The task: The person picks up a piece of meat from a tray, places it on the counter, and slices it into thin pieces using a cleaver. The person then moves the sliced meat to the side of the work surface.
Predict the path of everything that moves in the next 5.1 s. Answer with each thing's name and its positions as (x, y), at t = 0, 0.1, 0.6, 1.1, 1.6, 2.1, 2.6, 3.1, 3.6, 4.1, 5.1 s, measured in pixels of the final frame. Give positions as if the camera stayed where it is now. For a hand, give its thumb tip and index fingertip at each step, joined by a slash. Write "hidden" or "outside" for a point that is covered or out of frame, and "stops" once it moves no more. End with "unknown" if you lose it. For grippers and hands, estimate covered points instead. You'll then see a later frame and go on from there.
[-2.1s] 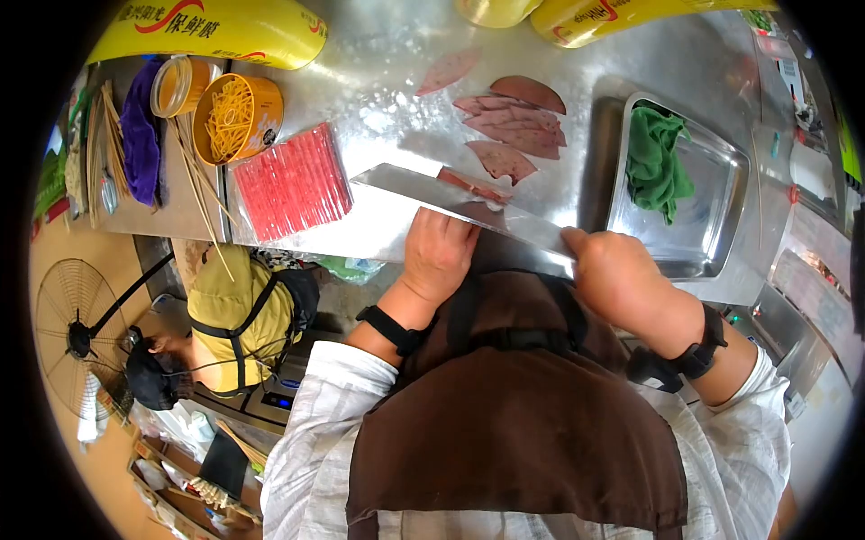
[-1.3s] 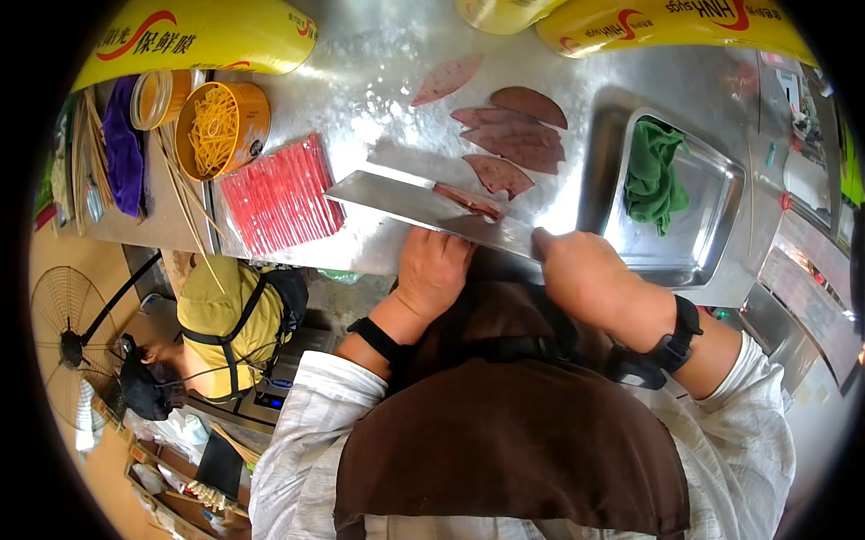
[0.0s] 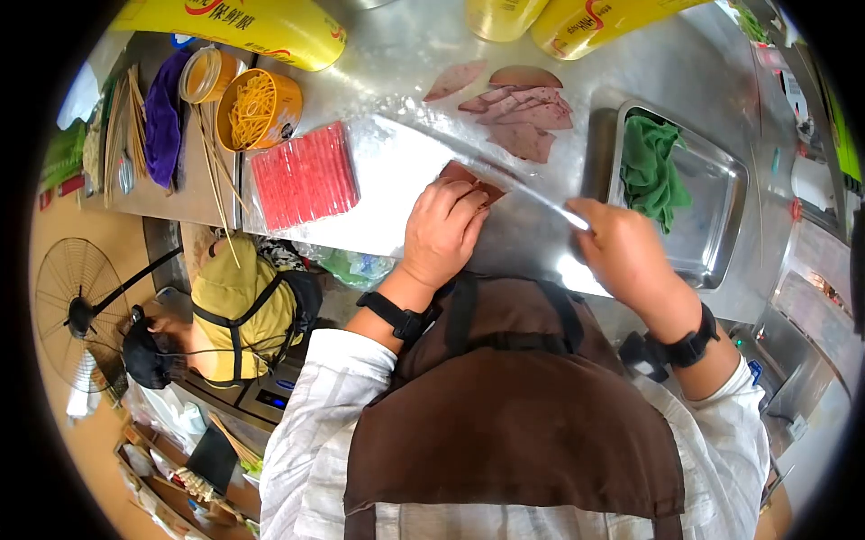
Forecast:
steel cleaver: (489, 173) (483, 191) (478, 206) (475, 204) (471, 197) (458, 190) (442, 180) (439, 160) (474, 216) (476, 215) (464, 200)
reddish-brown chunk of meat: (466, 186) (470, 205) (471, 184) stops
left hand: (482, 214)/(481, 197) (475, 221)/(475, 202) (475, 223)/(482, 189) (476, 216)/(488, 187) (471, 216)/(478, 184) (476, 216)/(483, 183) (472, 215)/(474, 179) (478, 214)/(476, 191) (472, 225)/(478, 196) (466, 227)/(471, 194) (470, 223)/(472, 191)
right hand: (579, 229)/(573, 212) (582, 250)/(580, 235) (583, 268)/(584, 261) (589, 267)/(586, 259) (582, 263)/(574, 243) (567, 248)/(565, 240) (546, 229)/(547, 224) (525, 204)/(522, 196) (584, 274)/(584, 262) (584, 278)/(586, 271) (570, 256)/(568, 249)

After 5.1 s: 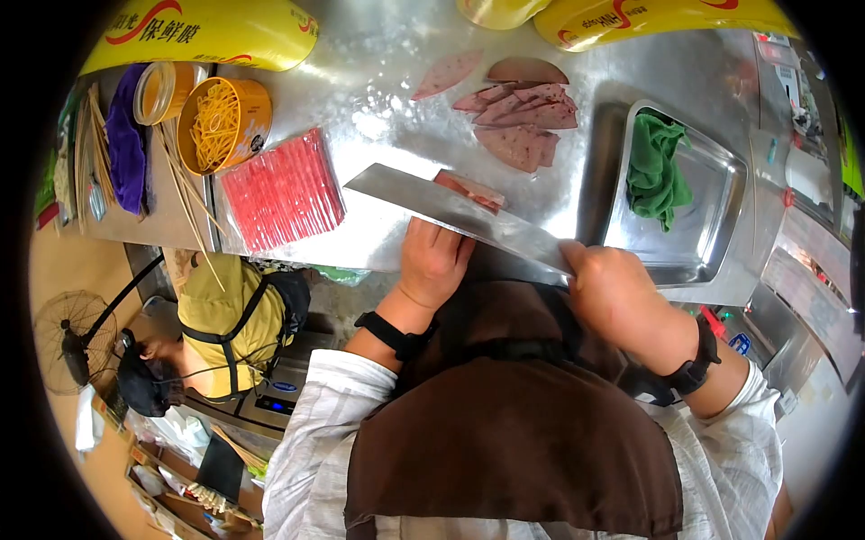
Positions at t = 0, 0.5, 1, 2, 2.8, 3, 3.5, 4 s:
steel cleaver: (462, 216) (436, 196) (418, 177) (474, 242) (465, 229) (461, 222) (446, 211) (426, 195)
reddish-brown chunk of meat: (466, 193) (465, 194) (467, 214) (463, 203) (461, 199) stops
right hand: (578, 276)/(575, 267) (553, 251)/(549, 245) (521, 231)/(520, 228) (585, 310)/(585, 303) (579, 295)/(580, 285) (577, 286)/(575, 277) (558, 279)/(549, 255) (536, 252)/(535, 245)

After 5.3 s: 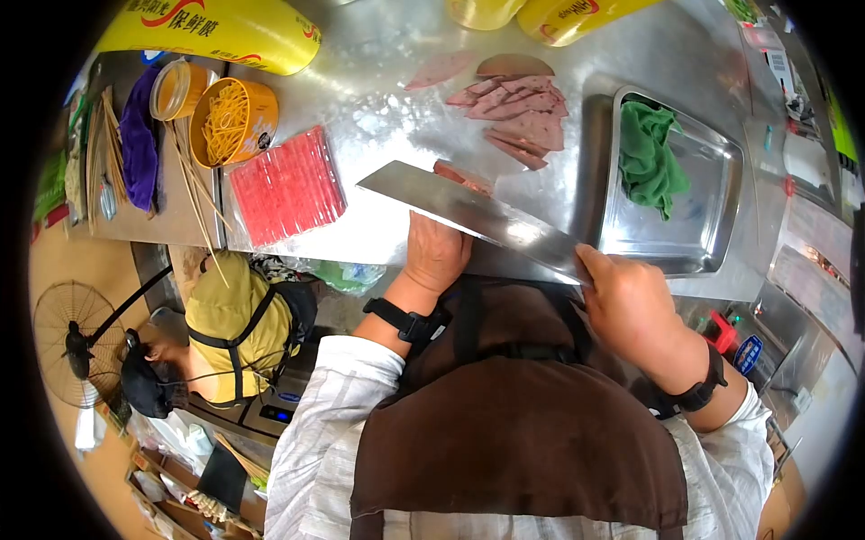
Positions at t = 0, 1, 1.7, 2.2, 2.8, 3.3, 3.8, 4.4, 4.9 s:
steel cleaver: (476, 216) (466, 205) (443, 188) (428, 179) (473, 134) (480, 229) (474, 224) (475, 217) (464, 211)
left hand: (468, 219)/(470, 184) (467, 212)/(478, 184) (467, 212)/(463, 177) (470, 209)/(468, 180) (467, 215)/(460, 197) (459, 232)/(457, 201) (461, 228)/(462, 198) (463, 220)/(464, 189) (464, 220)/(471, 191)
right hand: (590, 283)/(591, 266) (583, 269)/(580, 255) (556, 247)/(554, 239) (534, 232)/(533, 226) (542, 195)/(545, 193) (591, 300)/(586, 274) (585, 291)/(583, 282) (587, 289)/(586, 276) (583, 280)/(583, 269)

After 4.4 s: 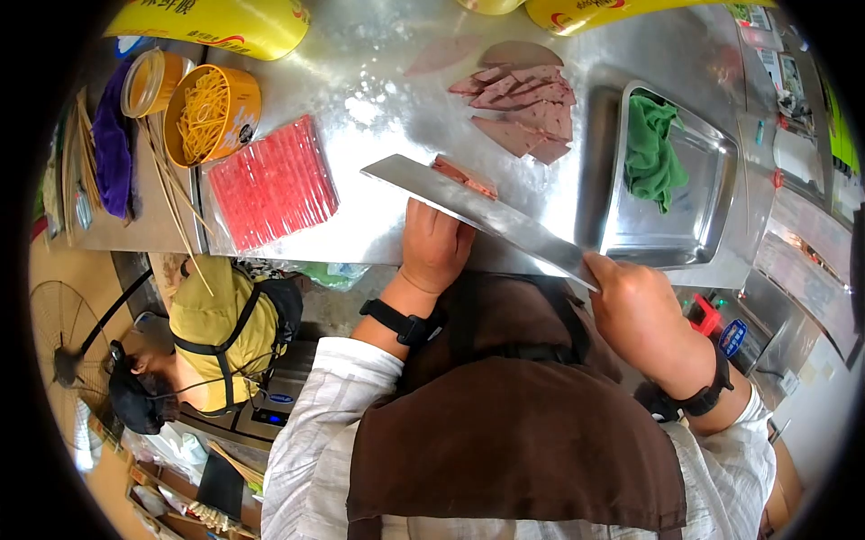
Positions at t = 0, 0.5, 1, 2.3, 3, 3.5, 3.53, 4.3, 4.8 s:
steel cleaver: (484, 215) (473, 208) (475, 208) (443, 183) (415, 165) (482, 125) (482, 125) (480, 111) (497, 123)
reddish-brown chunk of meat: (462, 178) (464, 177) (466, 177) (461, 176) (462, 183) (486, 183) (488, 182) (474, 200) (457, 203)
left hand: (468, 216)/(472, 184) (469, 217)/(479, 187) (475, 213)/(491, 189) (467, 208)/(480, 183) (474, 213)/(474, 189) (487, 210)/(484, 180) (489, 207)/(484, 174) (480, 207)/(465, 178) (478, 226)/(428, 182)
right hand: (601, 289)/(600, 276) (599, 282)/(598, 270) (600, 282)/(599, 273) (558, 252)/(553, 243) (520, 220)/(521, 220) (547, 194)/(552, 198) (547, 195)/(551, 199) (538, 182)/(538, 186) (545, 190)/(544, 179)

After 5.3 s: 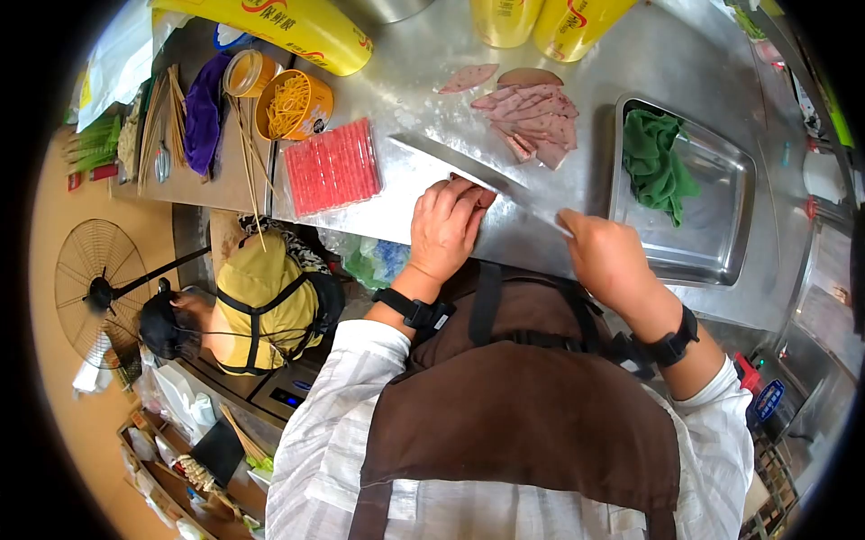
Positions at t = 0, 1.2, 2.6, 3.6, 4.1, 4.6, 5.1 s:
steel cleaver: (482, 177) (475, 193) (442, 169) (477, 195) (472, 191) (469, 188) (458, 176)
reddish-brown chunk of meat: (476, 196) (474, 177) (469, 163) (475, 177) stops
right hand: (575, 234)/(572, 228) (571, 250)/(567, 245) (530, 205)/(525, 198) (569, 258)/(561, 237) (562, 248)/(557, 242) (559, 244)/(559, 241) (544, 234)/(546, 235)

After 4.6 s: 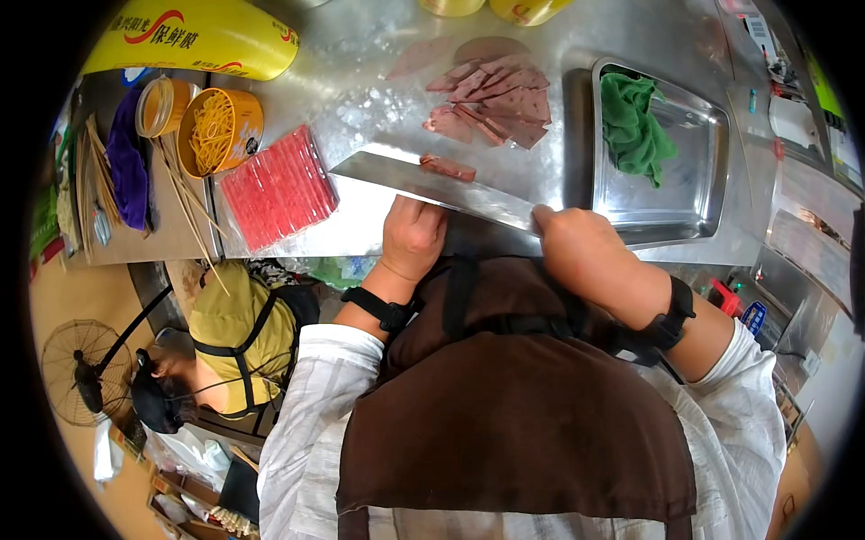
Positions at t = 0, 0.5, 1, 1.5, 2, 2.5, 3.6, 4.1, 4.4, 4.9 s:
steel cleaver: (441, 189) (426, 178) (415, 163) (474, 132) (539, 144) (503, 174) (496, 212) (494, 228) (493, 230) (488, 220)
reddish-brown chunk of meat: (446, 169) (444, 166) (446, 191) (453, 191) (425, 182) (422, 189) (456, 205) (455, 189) stops
left hand: (437, 209)/(447, 185) (442, 200)/(449, 184) (445, 197)/(449, 186) (438, 207)/(447, 181) (416, 182)/(426, 177) (426, 194)/(406, 181) (460, 216)/(460, 201) (466, 214)/(467, 193) (451, 229)/(449, 199) (455, 224)/(457, 197)
right hand: (552, 239)/(550, 233) (534, 229)/(534, 228) (517, 210)/(515, 209) (535, 190)/(541, 187) (594, 232)/(600, 238) (575, 243)/(579, 244) (585, 270)/(581, 255) (600, 282)/(595, 263) (600, 282)/(597, 265) (596, 273)/(592, 259)

